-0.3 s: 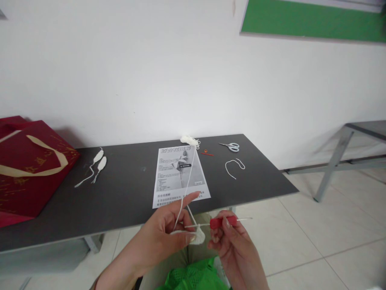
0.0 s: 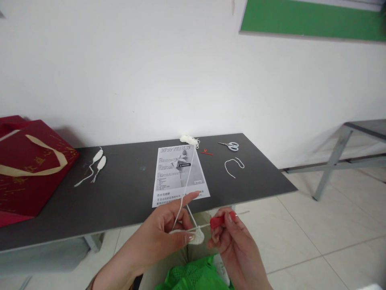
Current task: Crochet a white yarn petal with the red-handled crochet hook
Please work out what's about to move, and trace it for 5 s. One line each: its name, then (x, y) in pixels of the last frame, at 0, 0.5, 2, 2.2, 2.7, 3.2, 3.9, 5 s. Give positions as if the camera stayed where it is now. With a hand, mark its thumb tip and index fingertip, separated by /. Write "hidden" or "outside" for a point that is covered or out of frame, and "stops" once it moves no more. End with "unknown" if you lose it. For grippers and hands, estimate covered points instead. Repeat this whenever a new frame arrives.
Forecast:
red-handled crochet hook: (221, 221) (231, 222) (233, 227) (237, 229) (250, 273) (210, 255) (209, 249) (235, 226)
white crocheted petal: (196, 237) (196, 243) (199, 259) (199, 261) (195, 247) (193, 228) (193, 225) (203, 241)
left hand: (197, 233)/(198, 193) (199, 240)/(201, 199) (199, 258)/(210, 216) (199, 258)/(210, 216) (195, 245)/(200, 208) (194, 226)/(193, 196) (192, 224)/(182, 192) (204, 242)/(210, 210)
right hand: (225, 213)/(219, 215) (235, 214)/(231, 218) (239, 218)/(235, 226) (244, 223)/(237, 229) (246, 283)/(230, 274) (222, 269)/(209, 267) (218, 277)/(207, 262) (236, 215)/(231, 221)

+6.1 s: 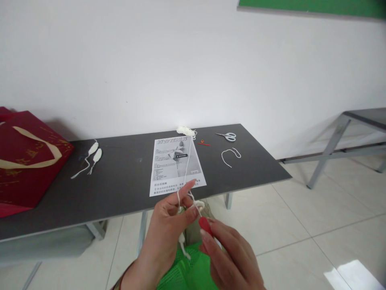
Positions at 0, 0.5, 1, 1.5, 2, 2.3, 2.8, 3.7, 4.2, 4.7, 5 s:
red-handled crochet hook: (206, 227) (235, 231) (244, 237) (251, 243) (216, 219) (212, 216) (207, 226) (215, 217) (206, 239) (239, 241) (246, 243)
white crocheted petal: (194, 209) (193, 229) (188, 247) (187, 260) (194, 233) (192, 229) (182, 243) (195, 233) (187, 238) (187, 254) (183, 261)
left hand: (200, 205)/(193, 182) (201, 234)/(205, 199) (192, 262)/(208, 223) (191, 277)/(209, 245) (199, 235)/(211, 220) (191, 246)/(205, 219) (175, 232)/(173, 232) (198, 227)/(193, 191) (197, 225)/(193, 191) (194, 250)/(205, 209) (188, 260)/(205, 213)
right hand: (209, 249)/(204, 237) (233, 233)/(228, 228) (250, 239)/(242, 235) (255, 248)/(246, 246) (220, 209)/(216, 212) (216, 205)/(213, 214) (207, 208)/(207, 221) (219, 208)/(215, 211) (207, 265)/(205, 250) (245, 244)/(237, 241) (252, 245)/(244, 242)

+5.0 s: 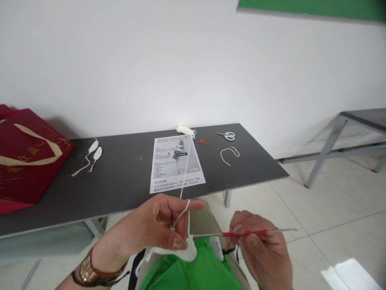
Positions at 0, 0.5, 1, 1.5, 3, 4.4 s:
red-handled crochet hook: (243, 234) (241, 231) (216, 216) (208, 213) (214, 209) (219, 206)
white crocheted petal: (183, 251) (178, 264) (191, 238) (187, 232) (192, 219) (192, 224)
left hand: (188, 250)/(204, 207) (183, 263)/(205, 223) (195, 231)/(203, 204) (197, 221)/(199, 192) (197, 215)/(196, 186) (192, 221)/(200, 196)
right hand: (249, 236)/(241, 233) (249, 230)/(242, 232) (218, 209)/(212, 211) (197, 218)/(204, 210) (205, 211)/(211, 208) (221, 200)/(217, 199)

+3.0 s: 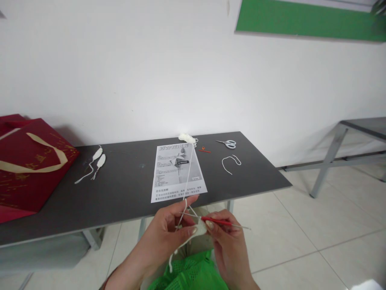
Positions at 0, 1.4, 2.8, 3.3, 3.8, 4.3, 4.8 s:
red-handled crochet hook: (216, 221) (221, 217) (234, 231) (222, 229) (234, 231) (249, 239) (242, 236)
white crocheted petal: (194, 231) (194, 236) (196, 230) (189, 246) (189, 271) (187, 274) (187, 277)
left hand: (200, 226)/(197, 196) (194, 233)/(202, 206) (195, 230)/(199, 201) (199, 240)/(203, 204) (196, 270)/(219, 231) (192, 270)/(215, 232) (189, 277)/(216, 235)
right hand: (207, 222)/(213, 219) (223, 212)/(219, 210) (236, 235)/(232, 230) (230, 229)/(223, 228) (243, 220)/(234, 229) (262, 236)/(249, 243) (253, 230)/(245, 238)

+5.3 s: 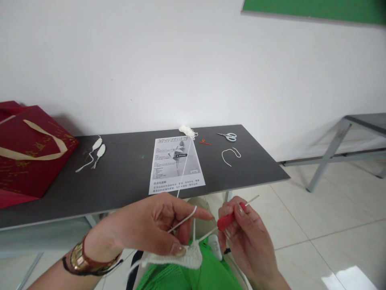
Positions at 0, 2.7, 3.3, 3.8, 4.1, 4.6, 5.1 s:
red-handled crochet hook: (229, 219) (260, 255) (229, 214) (224, 212) (225, 214) (205, 232) (226, 232)
white crocheted petal: (184, 259) (186, 240) (189, 240) (192, 218) (195, 224) (193, 212) (190, 220)
left hand: (185, 259)/(213, 218) (190, 234)/(187, 241) (191, 237)/(205, 222) (190, 216)/(201, 204) (199, 222)/(200, 222) (196, 209)/(195, 194) (195, 223)/(195, 199)
right hand: (234, 204)/(230, 214) (259, 262)/(242, 249) (234, 203)/(229, 210) (226, 204)/(221, 209) (228, 208)/(223, 210) (208, 253)/(206, 242) (226, 234)/(223, 232)

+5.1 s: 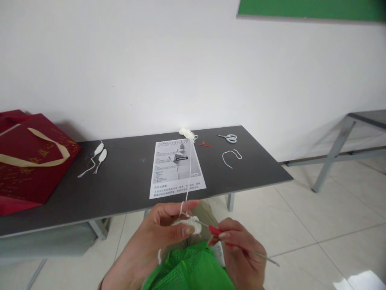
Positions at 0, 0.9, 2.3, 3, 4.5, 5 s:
red-handled crochet hook: (227, 238) (247, 253) (208, 218) (215, 216) (223, 225) (203, 240)
white crocheted petal: (189, 226) (184, 265) (179, 246) (189, 241) (191, 229) (191, 224)
left hand: (195, 229)/(194, 204) (181, 278)/(197, 247) (168, 235)/(178, 243) (173, 221)/(192, 227) (200, 224)/(184, 184) (199, 221)/(192, 189)
right hand: (227, 240)/(223, 237) (251, 254)/(242, 257) (213, 209)/(209, 212) (217, 204)/(217, 213) (223, 220)/(217, 218) (206, 264)/(207, 252)

